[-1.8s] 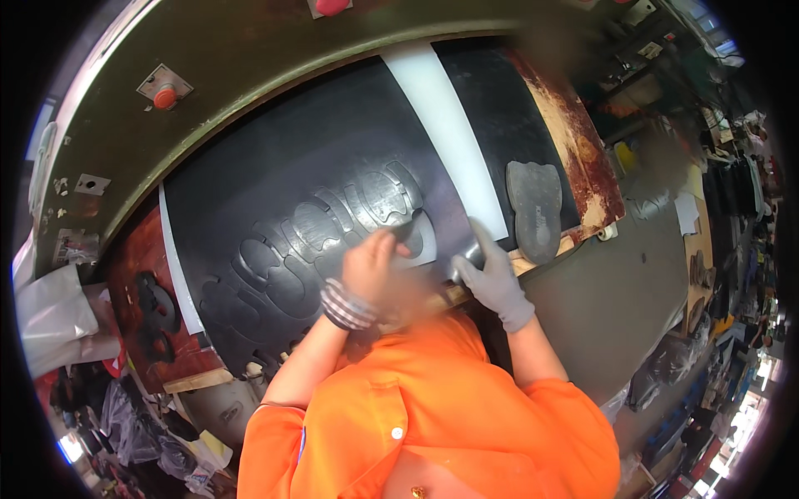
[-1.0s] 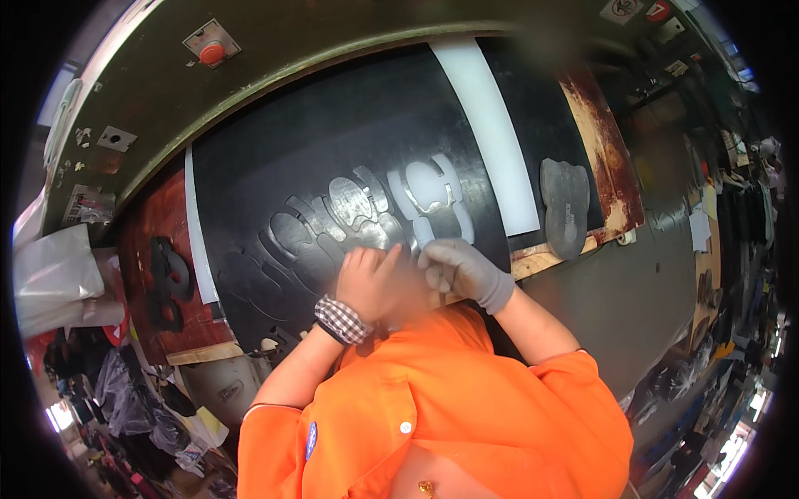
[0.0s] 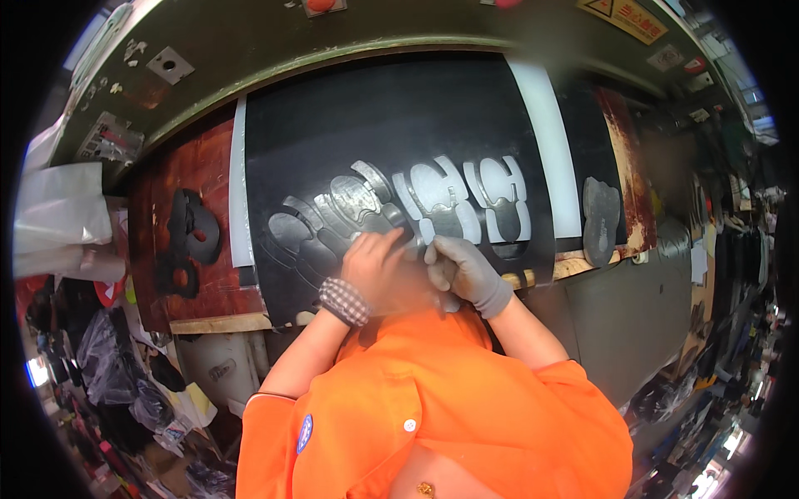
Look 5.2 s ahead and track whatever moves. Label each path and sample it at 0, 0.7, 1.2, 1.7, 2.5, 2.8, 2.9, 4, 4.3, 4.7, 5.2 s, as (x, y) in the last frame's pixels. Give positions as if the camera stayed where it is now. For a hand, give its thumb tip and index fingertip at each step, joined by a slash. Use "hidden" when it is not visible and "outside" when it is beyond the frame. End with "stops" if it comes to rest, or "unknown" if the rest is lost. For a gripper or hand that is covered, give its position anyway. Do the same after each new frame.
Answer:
large black rubber sheet: (393, 175) (393, 175) (393, 175) (393, 175) (393, 175) (393, 175) (393, 175) (393, 175) (393, 175) (393, 175) (388, 159)
bunch of black U-shaped rubber cutouts: (402, 243) (221, 162) (274, 226) (306, 222) (152, 209) (131, 249) (122, 249) (200, 216) stops
left hand: (395, 251)/(396, 228) (146, 149)/(169, 158) (305, 254)/(296, 231) (315, 241)/(312, 234) (110, 221)/(120, 207) (107, 254)/(109, 250) (97, 255)/(96, 251) (120, 288)/(110, 285) (203, 284)/(191, 267) (288, 283)/(271, 268) (268, 173)/(260, 174)
right hand: (432, 241)/(431, 261) (382, 286)/(405, 267) (364, 251)/(373, 278) (352, 277)/(361, 268) (357, 272)/(361, 256) (401, 254)/(405, 250) (407, 254)/(411, 248) (433, 243)/(435, 239) (452, 234)/(455, 231) (582, 206)/(597, 202) (590, 207)/(611, 200)

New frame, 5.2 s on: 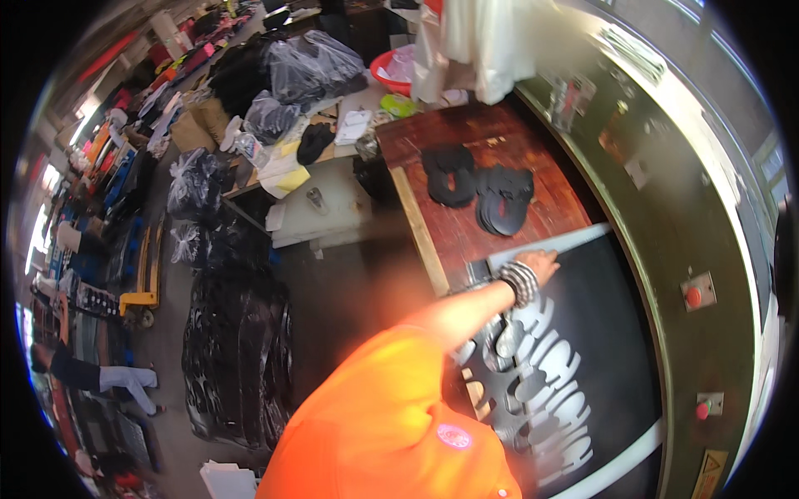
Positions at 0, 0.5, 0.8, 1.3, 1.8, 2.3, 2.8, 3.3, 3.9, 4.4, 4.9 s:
grey metal cutting die: outside outside (582, 355) (577, 297) (591, 277) (591, 277) (591, 277) (586, 305) (624, 318) stops
large black rubber sheet: (568, 356) (568, 368) (569, 363) (578, 364) (590, 354) (619, 359) (578, 361) (559, 366) (568, 345) (593, 337) (580, 345)
red wooden sliding press table with white board: (543, 318) (543, 318) (543, 318) (543, 318) (570, 363) (610, 380) (562, 372) (535, 351) (551, 339) (569, 341) (567, 346)
left hand: (556, 266)/(551, 256) (520, 283)/(525, 265) (522, 287)/(527, 270) (537, 279)/(544, 264) (550, 254)/(541, 247) (576, 236)/(559, 227) (515, 255)/(508, 249) (475, 282)/(469, 275) (519, 263)/(511, 259) (558, 239)/(546, 238) (533, 240)/(522, 249)
right hand: outside outside (565, 380)/(601, 373) (580, 317)/(610, 316) (694, 393)/(685, 399) (632, 432)/(626, 440) (616, 383)/(632, 387) (580, 326)/(604, 322) (662, 369)/(672, 374) (660, 414)/(661, 417) (608, 456)/(607, 464)

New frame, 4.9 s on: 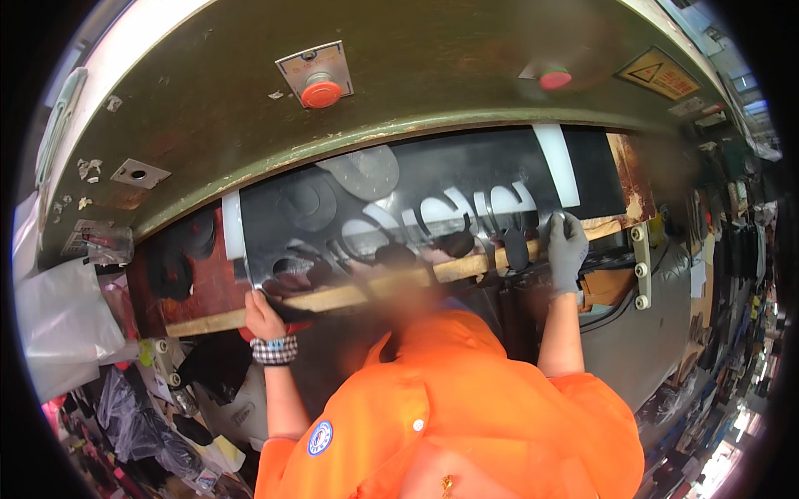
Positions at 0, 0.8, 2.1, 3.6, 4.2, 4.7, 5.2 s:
grey metal cutting die: (362, 172) (440, 207) (488, 163) (488, 163) (488, 163) (488, 163) (545, 228)
large black rubber sheet: (393, 212) (400, 250) (401, 190) (400, 202) (399, 181) (401, 218) (404, 249)
red wooden sliding press table with white board: (393, 218) (394, 273) (416, 195) (416, 202) (416, 178) (409, 226) (366, 275)
left hand: (253, 289)/(265, 295) (295, 355)/(283, 351) (246, 248)/(256, 261) (265, 270)/(260, 276) (242, 227)/(248, 237) (254, 294)/(262, 301) (302, 357)/(298, 358)
right hand: (554, 208)/(564, 206) (443, 265)/(465, 209) (546, 192)/(550, 187) (537, 97)/(539, 102) (539, 160)/(545, 159) (550, 231)/(565, 218) (536, 271)/(555, 238)

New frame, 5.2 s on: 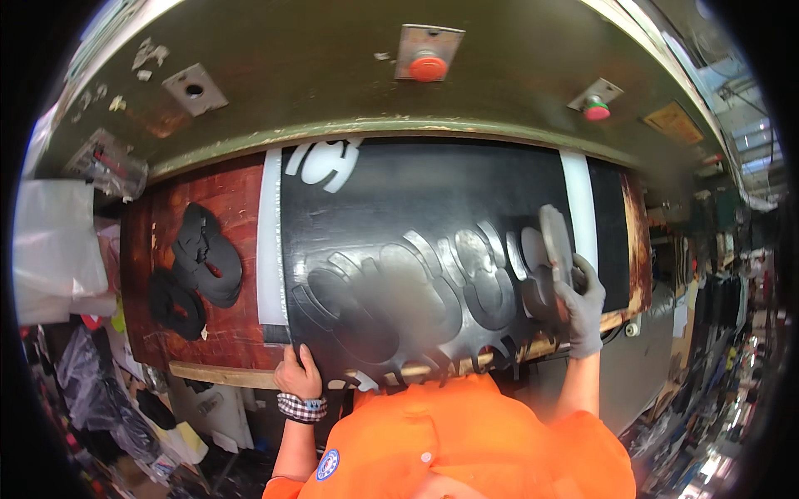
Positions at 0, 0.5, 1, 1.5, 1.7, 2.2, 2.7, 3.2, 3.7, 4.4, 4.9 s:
grey metal cutting die: (556, 249) (450, 211) (411, 172) (429, 154) (429, 154) (429, 154) (429, 154) (429, 154) (463, 205) (497, 154) hidden
large black rubber sheet: (424, 249) (415, 270) (415, 256) (408, 235) (406, 222) (425, 210) (444, 228) (425, 264) (416, 271) (412, 237) (461, 210)
red wooden sliding press table with white board: (399, 262) (384, 283) (386, 267) (422, 224) (439, 203) (467, 208) (467, 238) (442, 282) (429, 290) (455, 231) (522, 215)
left hand: (302, 345)/(296, 347) (311, 367)/(306, 368) (306, 353)/(301, 354) (288, 299)/(283, 301) (280, 268)/(276, 276) (272, 253)/(269, 261) (278, 298)/(277, 306) (284, 365)/(287, 374) (293, 383)/(295, 386) (274, 296)/(274, 307) (281, 229)/(272, 229)
right hand: (553, 282)/(569, 255) (457, 277)/(484, 213) (429, 209)/(451, 164) (568, 139)/(568, 138) (581, 106)/(582, 116) (541, 199)/(548, 188) (571, 256)/(579, 256) (488, 272)/(512, 239) (470, 257)/(498, 216) (566, 115)/(570, 125) (570, 212)/(571, 216)

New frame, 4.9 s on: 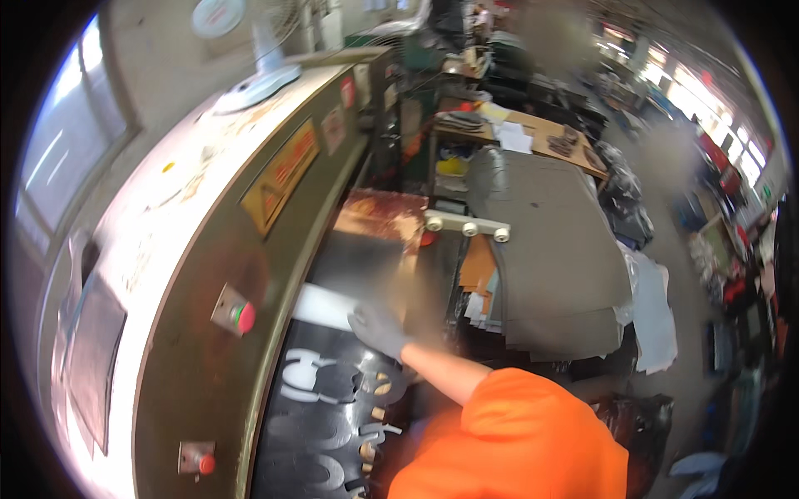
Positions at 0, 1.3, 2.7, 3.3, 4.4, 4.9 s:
large black rubber sheet: (318, 418) (354, 433) (326, 433) (339, 426) (360, 434) (369, 438)
red wooden sliding press table with white board: (331, 380) (365, 430) (335, 416) (356, 423) (378, 428) (378, 428)
left hand: outside outside outside (386, 492)/(366, 493) (462, 452)/(451, 442) (472, 452)/(457, 439)
right hand: (345, 319)/(350, 314) (337, 380)/(328, 343) (362, 324)/(368, 321) (411, 330)/(410, 324) (462, 410)/(476, 415) (468, 414)/(480, 418)

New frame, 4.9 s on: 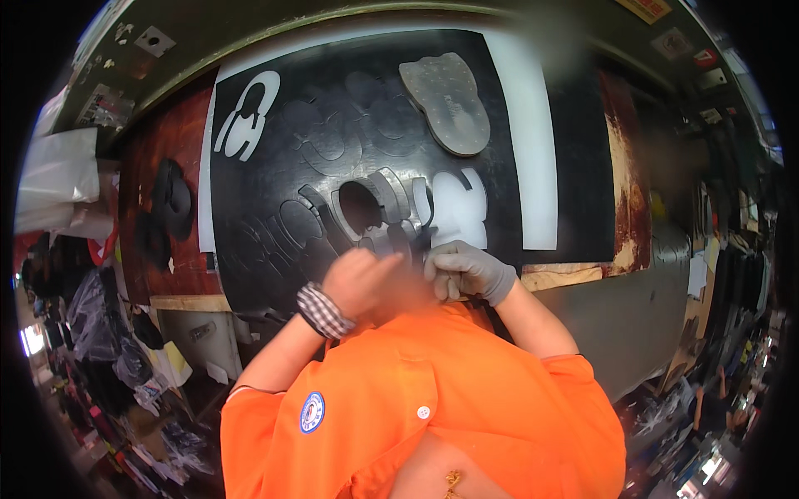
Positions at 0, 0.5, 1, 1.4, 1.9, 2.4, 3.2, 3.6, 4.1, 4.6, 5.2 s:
bunch of black U-shaped rubber cutouts: (397, 243) (396, 225) (367, 198) (223, 140) (260, 179) (286, 205) (268, 271) (270, 269) (217, 245) (79, 228) (57, 239)
left hand: (380, 282)/(399, 249) (387, 236)/(388, 222) (346, 177)/(343, 194) (237, 158)/(238, 143) (314, 262)/(305, 233) (260, 196)/(269, 199) (287, 314)/(277, 282) (292, 305)/(271, 273) (208, 249)/(207, 244) (53, 231)/(59, 236) (35, 250)/(38, 242)
right hand: (435, 260)/(430, 280) (425, 275)/(419, 284) (367, 251)/(372, 255) (350, 253)/(362, 260) (321, 220)/(321, 240) (277, 285)/(281, 251) (289, 251)/(300, 285) (292, 251)/(295, 286) (277, 314)/(264, 278) (283, 313)/(270, 278) (286, 314)/(272, 282)

